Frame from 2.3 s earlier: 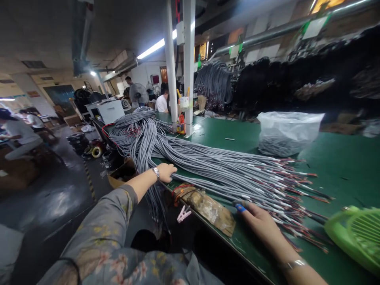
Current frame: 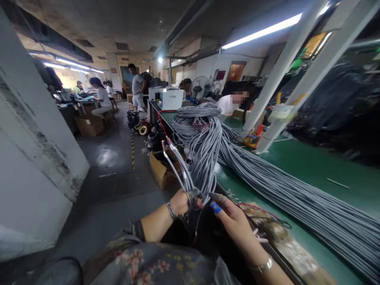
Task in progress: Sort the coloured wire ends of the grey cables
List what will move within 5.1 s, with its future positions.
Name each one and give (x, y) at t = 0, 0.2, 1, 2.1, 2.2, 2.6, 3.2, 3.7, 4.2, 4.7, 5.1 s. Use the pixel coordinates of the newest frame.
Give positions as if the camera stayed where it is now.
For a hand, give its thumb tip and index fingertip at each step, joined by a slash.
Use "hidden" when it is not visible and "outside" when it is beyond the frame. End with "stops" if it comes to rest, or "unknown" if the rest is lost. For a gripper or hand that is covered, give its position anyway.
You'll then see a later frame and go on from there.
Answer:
bunch of grey cables with coloured wire ends: (191, 188) (199, 185) (227, 238) (213, 227) (209, 231) (201, 228) (208, 227) (207, 234) (199, 221) (206, 228) (213, 236)
left hand: (200, 188)/(200, 197) (215, 207)/(212, 213) (198, 196)/(205, 207) (213, 242)/(217, 238) (204, 220)/(208, 218) (192, 217)/(197, 219) (207, 246)/(218, 225) (218, 258)/(219, 250) (212, 225)/(199, 237) (226, 247)/(214, 244) (229, 260)/(224, 254)
right hand: (210, 201)/(205, 195) (220, 193)/(215, 183) (286, 220)/(284, 249) (225, 226)/(217, 227) (232, 230)/(220, 227) (221, 230)/(218, 235) (229, 228)/(214, 228) (214, 232)/(206, 223) (218, 235)/(211, 234) (229, 237)/(226, 242) (227, 240)/(220, 244)

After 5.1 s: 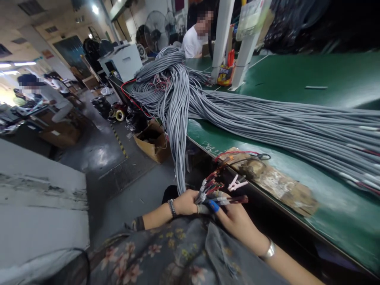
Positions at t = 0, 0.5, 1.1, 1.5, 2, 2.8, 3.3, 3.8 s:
bunch of grey cables with coloured wire ends: (203, 196) (162, 181) (196, 181) (199, 187) (206, 190) (198, 186) (198, 183) (202, 178)
left hand: (215, 217)/(214, 209) (174, 186)/(173, 192) (216, 193)/(216, 195) (217, 198)/(210, 201) (221, 205)/(211, 206) (218, 193)/(209, 202) (218, 190)/(210, 200) (220, 195)/(212, 198)
right hand: (210, 201)/(207, 204) (219, 212)/(211, 211) (208, 208)/(208, 217) (205, 210)/(211, 219) (213, 194)/(214, 197) (217, 194)/(216, 194) (219, 195)/(221, 199) (245, 186)/(227, 189)

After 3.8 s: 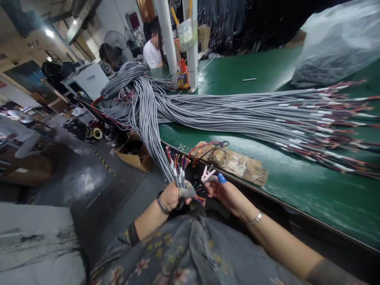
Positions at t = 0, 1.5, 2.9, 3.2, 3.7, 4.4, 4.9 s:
bunch of grey cables with coloured wire ends: (180, 179) (183, 189) (181, 180) (183, 180) (179, 183) (182, 181) (179, 185)
left hand: (197, 191)/(193, 195) (202, 195)/(196, 204) (202, 185)/(196, 195) (203, 186)/(197, 194) (198, 187)/(194, 198) (201, 185)/(195, 195) (197, 188)/(194, 199)
right hand: (215, 175)/(204, 182) (200, 193)/(201, 193) (212, 170)/(204, 177) (211, 169)/(204, 175) (210, 170)/(204, 174) (209, 168)/(203, 171) (215, 177)/(202, 180)

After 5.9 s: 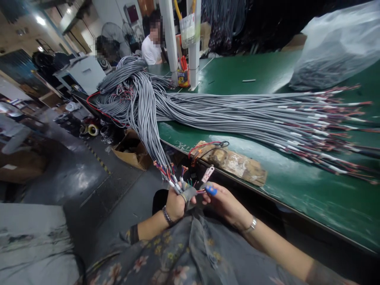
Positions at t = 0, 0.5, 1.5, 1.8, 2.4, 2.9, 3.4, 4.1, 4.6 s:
bunch of grey cables with coloured wire ends: (178, 186) (183, 182) (180, 184) (182, 181) (184, 181) (180, 188) (184, 189) (179, 189) (179, 187)
left hand: (196, 187)/(193, 199) (202, 183)/(198, 196) (200, 186)/(196, 199) (201, 183)/(197, 194) (203, 182)/(199, 193) (201, 190)/(197, 202) (202, 196)/(198, 204) (198, 193)/(198, 204) (196, 190)/(195, 200)
right hand: (208, 185)/(204, 190) (212, 167)/(205, 175) (211, 169)/(203, 174) (211, 169)/(205, 176) (214, 165)/(205, 173) (205, 186)/(200, 188) (203, 194)/(200, 192) (198, 189)/(199, 193) (198, 190)/(196, 190)

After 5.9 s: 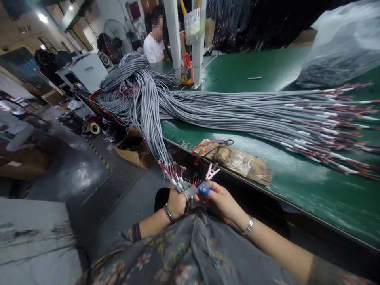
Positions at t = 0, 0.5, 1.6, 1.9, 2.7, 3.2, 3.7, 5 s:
bunch of grey cables with coloured wire ends: (179, 185) (179, 180) (185, 179) (185, 179) (187, 178) (183, 182) stops
left hand: (195, 185)/(195, 197) (200, 185)/(197, 192) (207, 187)/(202, 193) (206, 185)/(201, 196) (206, 182)/(202, 193) (203, 185)/(200, 196) stops
right hand: (200, 188)/(202, 192) (218, 171)/(209, 179) (219, 167)/(207, 172) (217, 169)/(207, 171) (217, 166)/(209, 171) (216, 168)/(207, 171) stops

